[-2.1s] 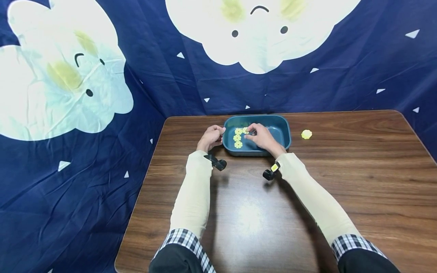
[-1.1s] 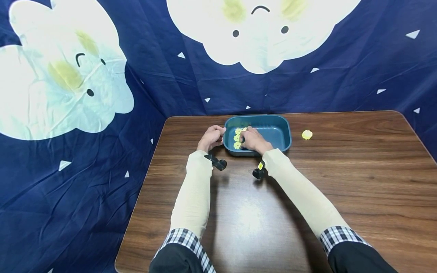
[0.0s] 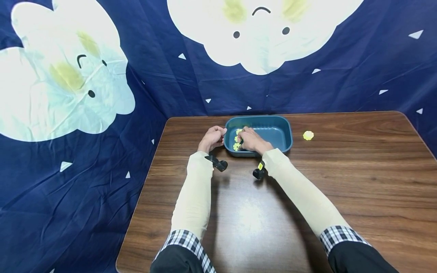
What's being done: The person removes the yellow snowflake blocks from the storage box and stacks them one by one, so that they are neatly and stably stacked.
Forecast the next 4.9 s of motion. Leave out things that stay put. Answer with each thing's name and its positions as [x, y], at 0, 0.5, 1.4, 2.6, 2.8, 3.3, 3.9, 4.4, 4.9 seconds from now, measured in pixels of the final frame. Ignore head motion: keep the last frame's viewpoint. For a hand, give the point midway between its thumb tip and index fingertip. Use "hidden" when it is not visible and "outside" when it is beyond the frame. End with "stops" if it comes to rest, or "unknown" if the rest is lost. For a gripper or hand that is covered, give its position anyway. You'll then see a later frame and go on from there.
yellow snowflake block: [236, 146] [237, 143] [251, 131] [287, 124] [293, 124] [307, 127] [310, 134] stops
right hand: [233, 147] [234, 142] [249, 129] [286, 122] [293, 122] [308, 127] [310, 132] [310, 132] [313, 130]

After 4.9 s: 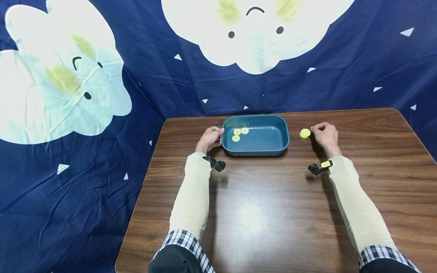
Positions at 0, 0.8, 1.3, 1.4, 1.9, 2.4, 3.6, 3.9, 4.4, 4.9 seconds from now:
right hand: [309, 128] [295, 119] [279, 118] [276, 118] [255, 123] [244, 126] [230, 138] [231, 138] stops

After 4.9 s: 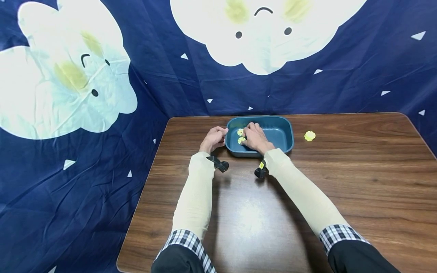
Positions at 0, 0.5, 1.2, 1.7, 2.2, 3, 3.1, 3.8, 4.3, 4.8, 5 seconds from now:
yellow snowflake block: [241, 140] [243, 137] [249, 130] [262, 124] [276, 120] [302, 120] [305, 120] [312, 132] stops
right hand: [237, 141] [240, 139] [245, 131] [259, 123] [274, 119] [301, 118] [305, 118] [313, 129] [312, 132] [314, 129] [316, 128]

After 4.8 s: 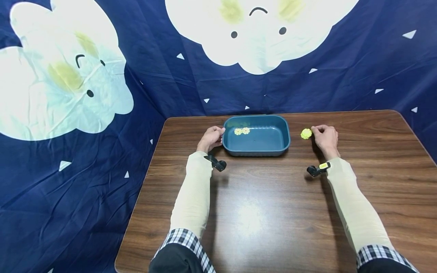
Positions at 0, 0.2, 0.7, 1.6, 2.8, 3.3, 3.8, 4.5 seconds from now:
right hand: [310, 127] [312, 126] [308, 122] [274, 116] [242, 128] [240, 133] [245, 137] [248, 131]

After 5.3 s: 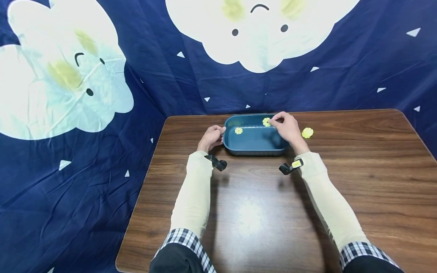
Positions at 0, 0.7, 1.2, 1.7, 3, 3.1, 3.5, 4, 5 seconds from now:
yellow snowflake block: [267, 122] [288, 121] [305, 125] [310, 129] [308, 131] stops
right hand: [266, 120] [288, 120] [305, 124] [311, 128] [311, 128] [312, 128] [314, 126] [300, 118] [245, 122]

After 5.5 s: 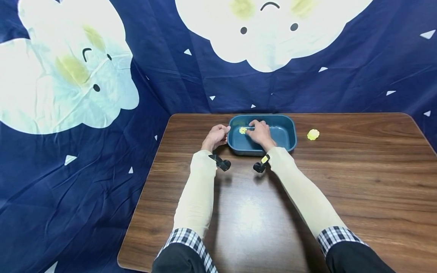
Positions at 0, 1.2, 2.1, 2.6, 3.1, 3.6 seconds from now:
yellow snowflake block: [243, 130] [248, 138] [258, 131] [276, 125] [302, 123] [317, 129]
right hand: [242, 128] [246, 139] [256, 130] [275, 124] [303, 123] [318, 129]

